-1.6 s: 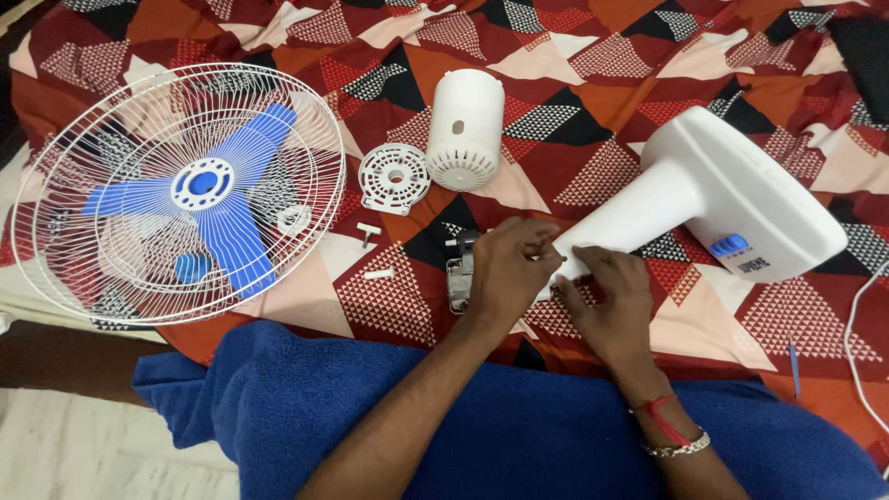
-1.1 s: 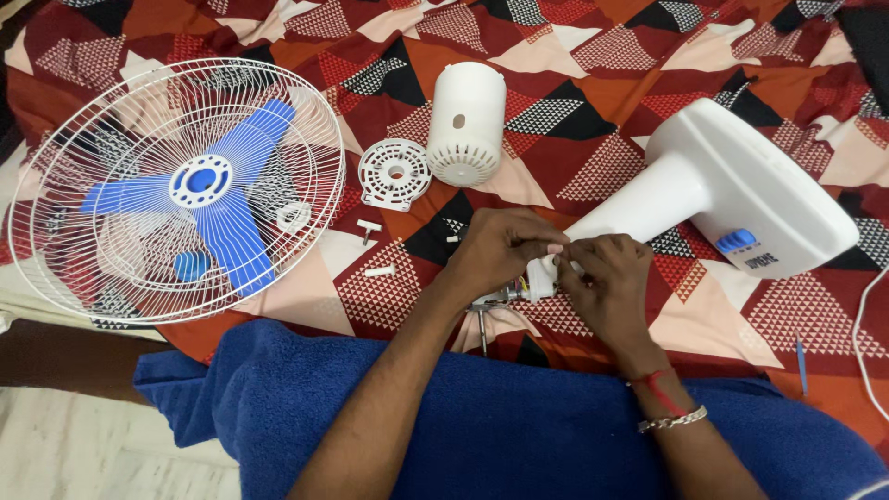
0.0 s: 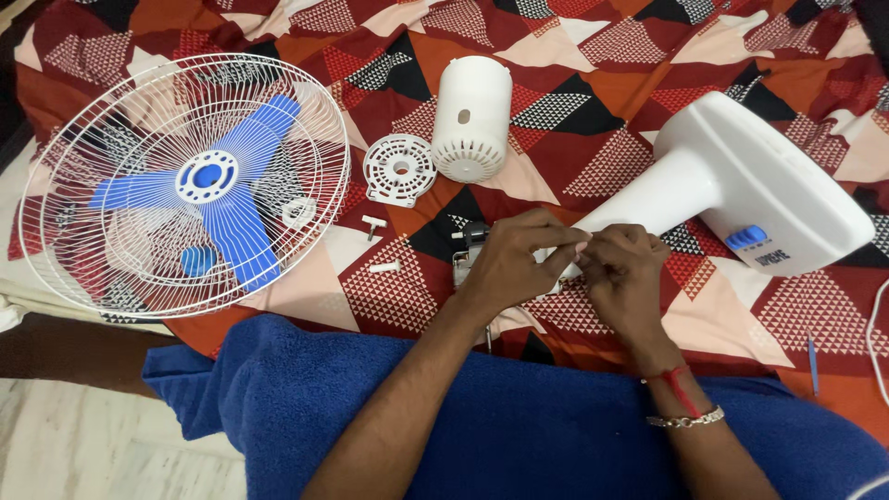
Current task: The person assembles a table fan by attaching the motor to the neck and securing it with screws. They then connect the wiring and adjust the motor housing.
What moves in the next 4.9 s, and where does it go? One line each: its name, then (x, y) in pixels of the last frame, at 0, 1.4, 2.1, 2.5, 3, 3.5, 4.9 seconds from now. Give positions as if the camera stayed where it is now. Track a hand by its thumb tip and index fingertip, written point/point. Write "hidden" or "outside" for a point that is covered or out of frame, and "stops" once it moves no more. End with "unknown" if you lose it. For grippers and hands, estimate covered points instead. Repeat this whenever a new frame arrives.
left hand: (582, 247)/(586, 235) (584, 244)/(585, 235) (579, 241)/(576, 229) (570, 239)/(570, 229) (578, 236)/(583, 213) (586, 255)/(605, 238) (576, 243)/(583, 215)

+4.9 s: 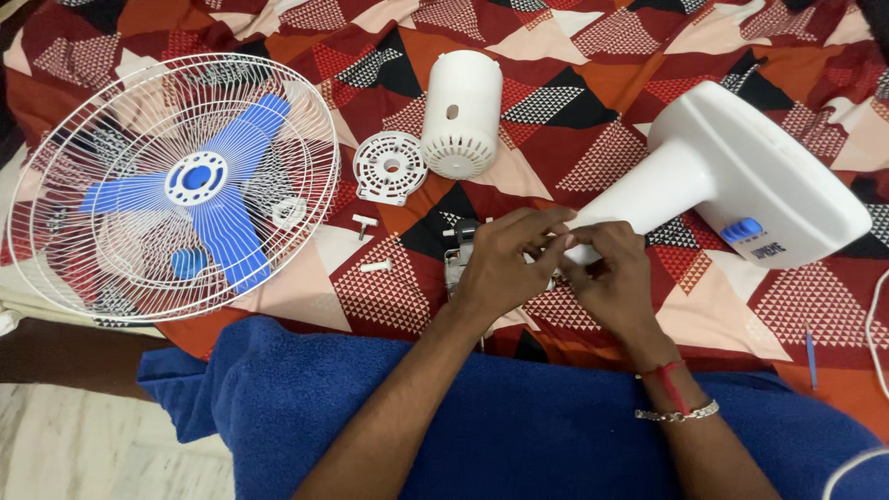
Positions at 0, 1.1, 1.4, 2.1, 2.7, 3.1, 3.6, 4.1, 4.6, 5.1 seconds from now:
left hand: (566, 240)/(572, 211) (564, 232)/(560, 204) (569, 239)/(571, 208) (567, 242)/(579, 218) (560, 231)/(555, 210) (576, 245)/(590, 224) (576, 236)/(573, 214) (571, 235)/(572, 218) (564, 237)/(570, 214) (563, 234)/(562, 205)
right hand: (561, 262)/(570, 242) (565, 256)/(569, 239) (566, 247)/(563, 238) (573, 250)/(569, 241) (561, 252)/(565, 240) (581, 256)/(573, 239) (559, 257)/(572, 244) (568, 251)/(568, 243) (557, 253)/(563, 247) (595, 242)/(593, 221)

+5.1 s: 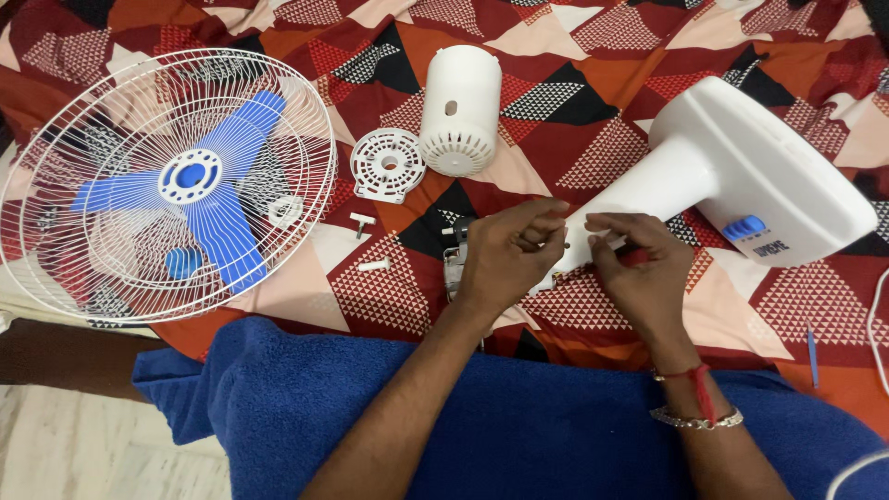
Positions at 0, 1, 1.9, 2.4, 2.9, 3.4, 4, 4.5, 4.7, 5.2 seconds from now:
left hand: (563, 233)/(562, 203) (560, 220)/(550, 209) (564, 248)/(573, 228) (564, 236)/(559, 226) (554, 234)/(557, 208) (575, 247)/(579, 224) (568, 232)/(561, 212) (578, 234)/(564, 208) (573, 231)/(575, 212) (568, 244)/(573, 228)
right hand: (595, 240)/(592, 220) (562, 262)/(568, 238) (561, 252)/(566, 237) (583, 249)/(585, 232) (556, 257)/(564, 240) (568, 255)/(561, 243) (572, 259)/(574, 235) (566, 249)/(567, 241) (571, 244)/(572, 234) (560, 252)/(568, 236)

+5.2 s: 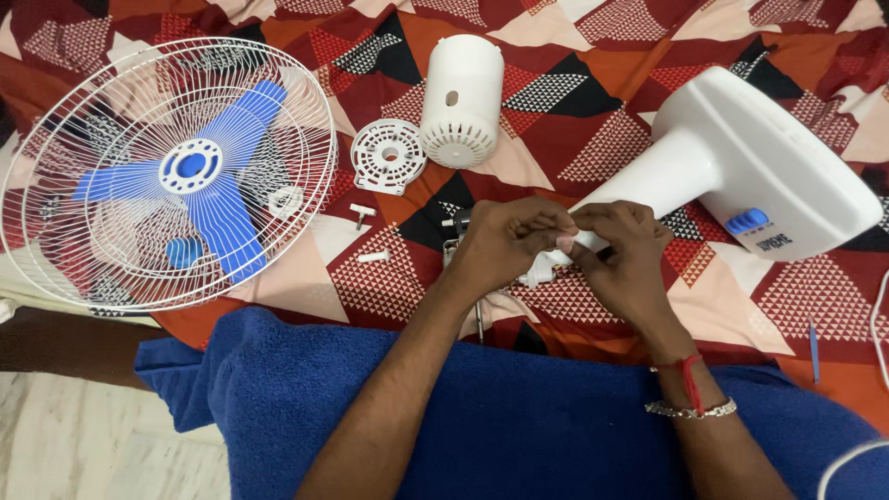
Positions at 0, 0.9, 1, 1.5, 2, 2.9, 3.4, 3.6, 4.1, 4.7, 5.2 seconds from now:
left hand: (568, 236)/(573, 220) (559, 216)/(562, 195) (568, 221)/(564, 201) (572, 234)/(580, 216) (573, 235)/(569, 219) (570, 231)/(572, 216) (570, 224)/(568, 199) (574, 233)/(576, 204) (560, 218)/(555, 192) (570, 243)/(575, 225) (582, 242)/(576, 210)

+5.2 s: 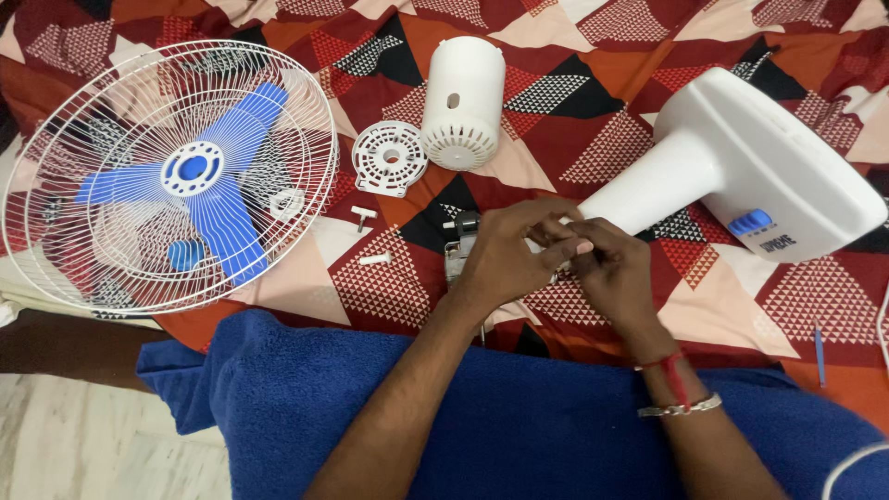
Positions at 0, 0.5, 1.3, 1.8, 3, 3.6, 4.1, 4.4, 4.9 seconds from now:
white fan stand with attached motor: (720, 164) (720, 164) (720, 164) (720, 164) (698, 152) (680, 149) (673, 141) (668, 140) (660, 138)
small metal washer: hidden hidden hidden hidden hidden hidden (556, 253) (556, 253) (586, 235)
left hand: (585, 245)/(578, 213) (560, 243)/(578, 226) (572, 240)/(575, 215) (585, 239)/(575, 223) (534, 314)/(531, 265) (527, 301)/(524, 258) (534, 290)/(525, 242) (531, 276)/(521, 237) (546, 281)/(536, 184)
right hand: (570, 241)/(564, 225) (561, 251)/(566, 239) (571, 241)/(570, 232) (569, 239)/(572, 235) (635, 232)/(625, 228) (613, 232)/(606, 227) (609, 238)/(599, 261) (565, 261)/(575, 246) (582, 241)/(593, 224)

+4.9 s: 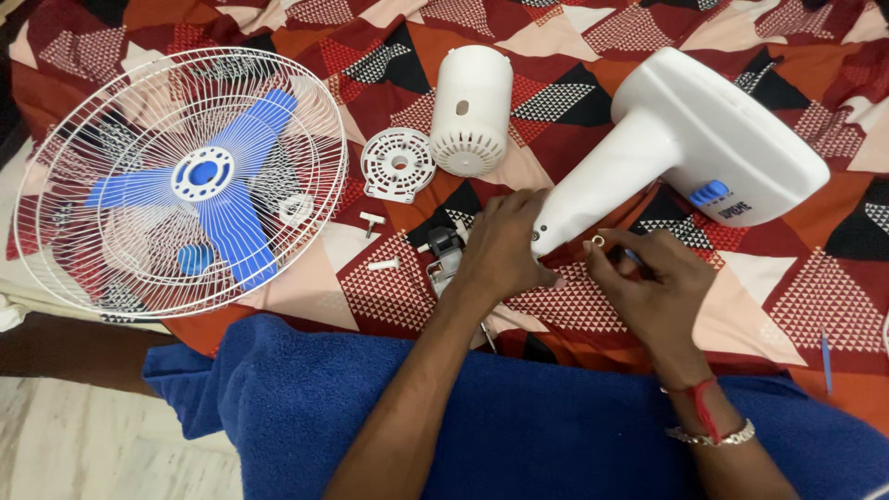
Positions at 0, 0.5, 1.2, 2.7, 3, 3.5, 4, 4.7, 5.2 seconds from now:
white fan stand with attached motor: (672, 146) (667, 151) (667, 151) (666, 150) (666, 152) (665, 151) (690, 165) (726, 270) (726, 240)
small metal washer: (597, 242) hidden hidden (346, 268) stops
small blue screwdriver: (632, 257) (592, 292) (602, 275) (606, 274) (586, 259) (564, 268) (558, 276) (582, 272) (601, 270)
left hand: (557, 287)/(547, 191) (563, 272)/(555, 261) (341, 251)/(347, 237) (555, 291)/(517, 212) (532, 284)/(519, 239) (534, 286)/(525, 247) (556, 288)/(540, 246) (551, 286)/(548, 231) (545, 283)/(540, 228)
right hand: (594, 247)/(605, 231) (561, 278)/(571, 257) (567, 265)/(582, 251) (616, 237)/(610, 233) (612, 265)/(606, 263) (568, 282)/(571, 269) (563, 282)/(548, 277) (560, 302)/(544, 291) (600, 278)/(591, 270)

